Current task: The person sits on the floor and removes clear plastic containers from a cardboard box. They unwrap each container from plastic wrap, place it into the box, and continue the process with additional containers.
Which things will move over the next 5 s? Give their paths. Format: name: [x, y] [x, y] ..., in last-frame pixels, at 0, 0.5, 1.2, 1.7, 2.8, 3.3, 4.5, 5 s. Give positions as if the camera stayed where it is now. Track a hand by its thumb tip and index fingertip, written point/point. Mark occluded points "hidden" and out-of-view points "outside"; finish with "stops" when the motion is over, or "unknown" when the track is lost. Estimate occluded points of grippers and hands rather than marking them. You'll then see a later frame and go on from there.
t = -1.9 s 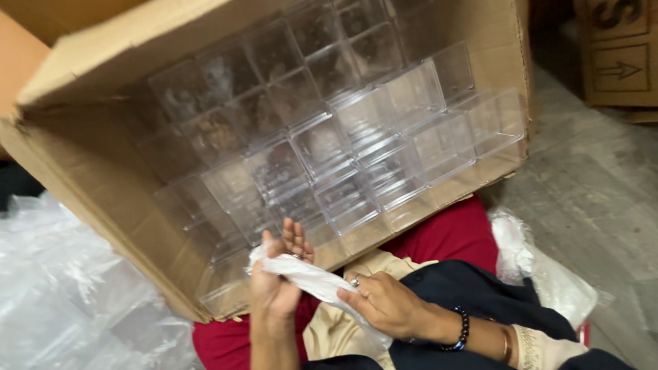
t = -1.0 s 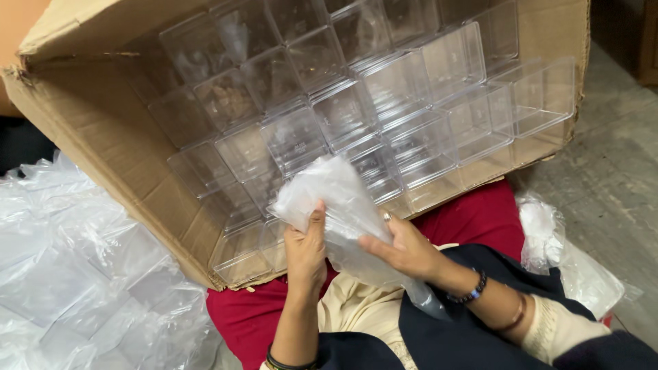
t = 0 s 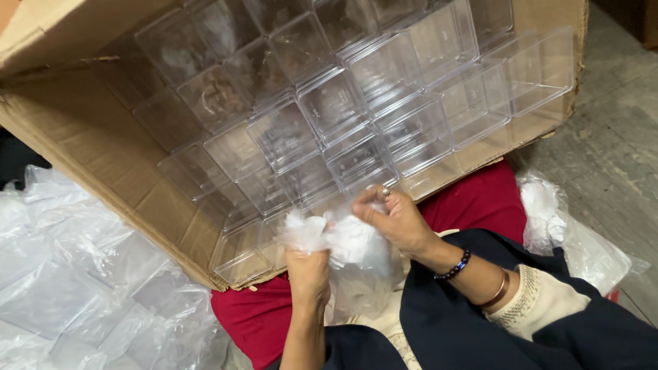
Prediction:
bundle of thin plastic bags: [344, 247] [344, 255] [352, 264] [323, 298] [312, 218] [319, 269] [320, 262] [360, 259]
clear plastic container: [360, 166] [360, 166] [360, 166] [360, 166] [350, 195] [333, 287] hidden hidden
clear plastic bag: hidden hidden [371, 247] [368, 265] [323, 233] [312, 306] hidden hidden
left hand: [327, 227]/[322, 219] [324, 229]/[314, 219] [356, 240]/[346, 239] [326, 266]/[327, 252] [341, 202]/[335, 187] [327, 290]/[332, 255] [278, 244]/[278, 221] [345, 230]/[345, 223]
right hand: [355, 212]/[353, 203] [357, 224]/[355, 215] [374, 206]/[379, 217] [386, 209]/[395, 224] [375, 166]/[369, 176] [377, 184]/[377, 200] [321, 257]/[317, 241] [368, 222]/[365, 222]

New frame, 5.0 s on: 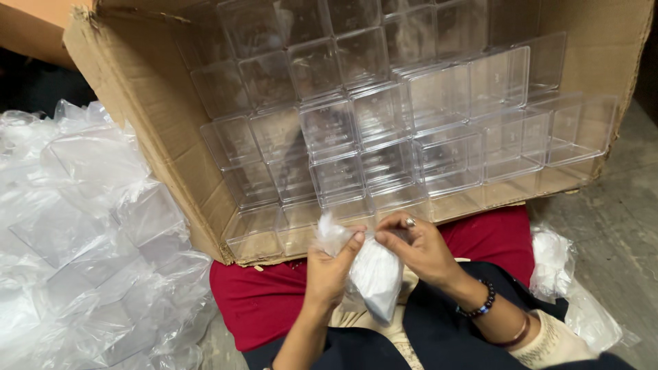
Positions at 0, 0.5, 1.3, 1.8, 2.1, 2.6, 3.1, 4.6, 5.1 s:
bundle of thin plastic bags: [368, 267] [372, 269] [361, 291] [396, 216] [393, 227] [373, 269] [74, 247] [300, 322] [445, 207]
clear plastic container: [448, 161] [448, 161] [448, 161] [438, 163] [435, 177] [439, 263] [22, 178] hidden hidden
clear plastic container: [514, 144] [514, 144] [514, 144] [514, 144] [514, 144] [514, 144] [514, 144] [514, 144] [494, 142]
clear plastic bag: hidden [387, 251] [397, 277] [437, 206] [428, 200] [435, 269] [32, 189] hidden hidden
clear plastic bag: hidden hidden hidden hidden hidden hidden hidden [376, 316] [491, 177]
left hand: [362, 235]/[362, 229] [373, 227]/[373, 229] [358, 264]/[364, 257] [392, 157]/[392, 158] [389, 167]/[386, 158] [402, 239]/[408, 228] outside [321, 303]/[333, 302] [461, 119]/[446, 116]
right hand: [384, 234]/[380, 234] [397, 225]/[397, 231] [418, 230]/[415, 247] [472, 146]/[473, 135] [468, 158]/[468, 169] [439, 183]/[423, 192] [405, 223]/[402, 224] [428, 271]/[424, 268] [536, 110]/[539, 111]

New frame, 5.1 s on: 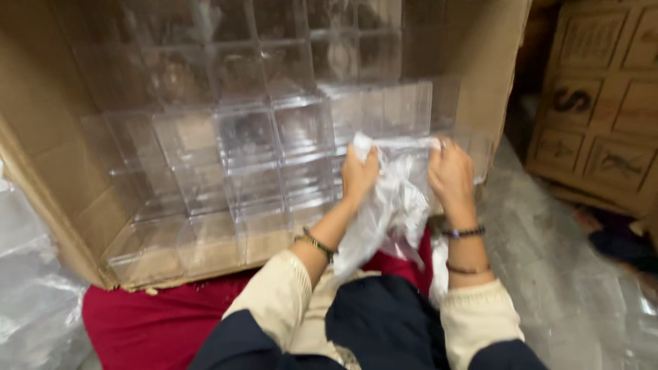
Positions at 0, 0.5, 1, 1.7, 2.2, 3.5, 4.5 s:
bundle of thin plastic bags: [362, 221] [353, 231] [321, 275] [297, 340] [338, 308] hidden [275, 257]
clear plastic container: [403, 164] [410, 187] [367, 258] [344, 297] [395, 279] hidden hidden
clear plastic container: [465, 156] [465, 156] [465, 156] [465, 156] [465, 156] [460, 163] [313, 188]
clear plastic bag: [401, 195] [398, 244] [347, 269] [292, 306] [391, 278] hidden hidden
left hand: [378, 141]/[366, 137] [375, 158]/[374, 177] [319, 219]/[327, 231] [290, 282]/[309, 290] [373, 252]/[386, 269] [23, 257]/[70, 249] [250, 213]/[266, 213]
right hand: [436, 140]/[438, 142] [445, 168]/[434, 167] [434, 183]/[411, 194] [395, 283]/[391, 292] [415, 288]/[423, 273] [431, 184]/[482, 157] [303, 249]/[314, 212]

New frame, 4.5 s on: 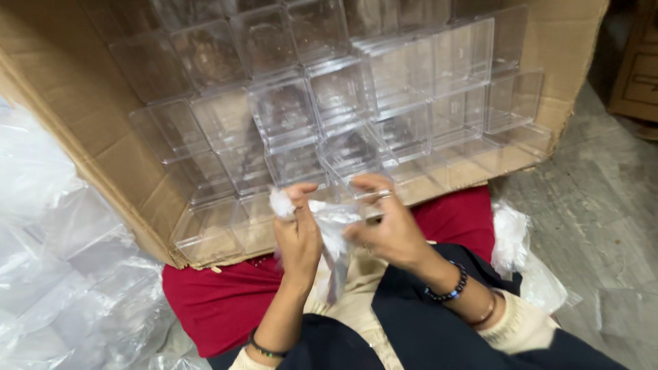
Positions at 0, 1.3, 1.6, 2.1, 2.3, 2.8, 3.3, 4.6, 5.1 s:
bundle of thin plastic bags: [324, 231] [341, 254] [331, 282] [342, 234] [341, 246] [326, 266] [322, 272] outside outside
clear plastic container: [357, 159] [357, 159] [357, 159] [349, 159] [363, 189] [329, 220] [351, 264] hidden hidden
clear plastic bag: hidden [356, 231] [367, 262] [302, 178] [330, 205] [283, 249] [347, 273] hidden hidden
left hand: [295, 189]/[311, 187] [341, 212]/[338, 227] [341, 260]/[348, 250] [326, 150]/[326, 151] [316, 183]/[322, 180] [278, 245]/[298, 235] [339, 229]/[358, 233] outside [84, 353]/[54, 367]
right hand: [351, 221]/[359, 182] [372, 209]/[371, 222] [381, 201]/[384, 219] [382, 121]/[383, 140] [395, 140]/[388, 147] [366, 203]/[370, 192] [373, 174]/[373, 179] [82, 224]/[13, 157] [88, 223]/outside

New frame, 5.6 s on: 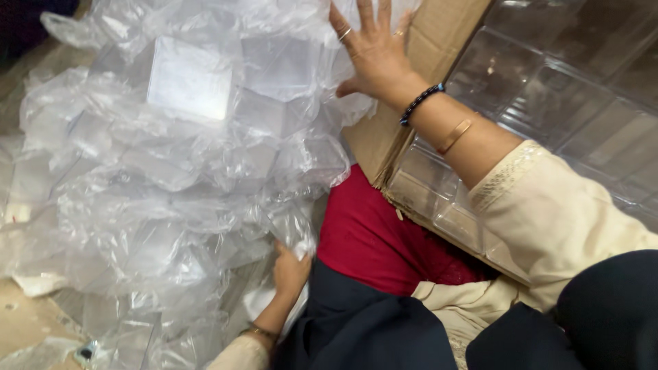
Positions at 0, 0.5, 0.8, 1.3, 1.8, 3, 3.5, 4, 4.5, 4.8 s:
bundle of thin plastic bags: [278, 288] [291, 247] [282, 258] [272, 264] [287, 255] [342, 287] [347, 291] [347, 294] [303, 277] [324, 282]
clear container wrapped in plastic: [291, 226] [291, 226] [291, 226] [286, 195] [282, 203] [429, 271] [436, 262] [435, 262] [457, 266] [428, 266]
left hand: [311, 250]/[276, 239] [326, 181]/[291, 191] [325, 201]/[268, 202] [323, 189]/[265, 193] [311, 216]/[272, 198] [363, 251]/[356, 200] [370, 239]/[360, 205] [373, 234]/[363, 212] [343, 228]/[360, 217] [384, 234]/[401, 209]
right hand: [340, 97]/[329, 4] [329, 84]/outside [334, 82]/outside [339, 158]/[346, 115] [335, 210]/[337, 162] [385, 256]/[384, 187] [388, 248]/[377, 209] [396, 243]/[384, 211] [439, 218]/[387, 216] [422, 230]/[412, 221]

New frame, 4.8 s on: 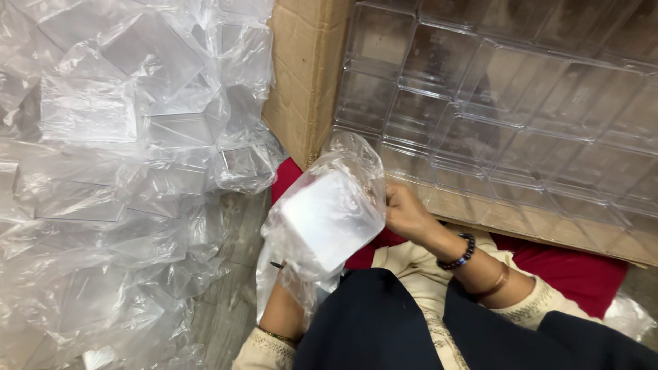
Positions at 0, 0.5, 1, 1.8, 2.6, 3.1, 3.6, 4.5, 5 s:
bundle of thin plastic bags: [283, 277] [326, 276] [330, 281] [327, 273] [65, 60] [392, 214] [427, 253] [385, 184] [368, 203]
clear container wrapped in plastic: [329, 218] [350, 200] [353, 203] [334, 194] outside hidden hidden hidden hidden
clear plastic container: hidden hidden hidden hidden hidden [502, 85] [502, 85] [475, 82] [447, 159]
clear plastic bag: hidden hidden hidden hidden hidden [426, 203] [464, 234] [398, 96] [418, 179]
left hand: [327, 215]/[342, 190] [335, 227]/[341, 195] [351, 239]/[350, 208] [333, 212]/[319, 192] outside [418, 170]/[412, 158] [455, 204]/[447, 209] [439, 88]/[434, 107] [423, 127]/[412, 142]
right hand: [366, 203]/[358, 198] [366, 243]/[382, 173] [370, 246]/[371, 175] [350, 234]/[365, 159] [389, 184]/[393, 141] [441, 196]/[433, 180] [504, 220]/[494, 222] [537, 74]/[538, 62] [496, 148]/[491, 163]

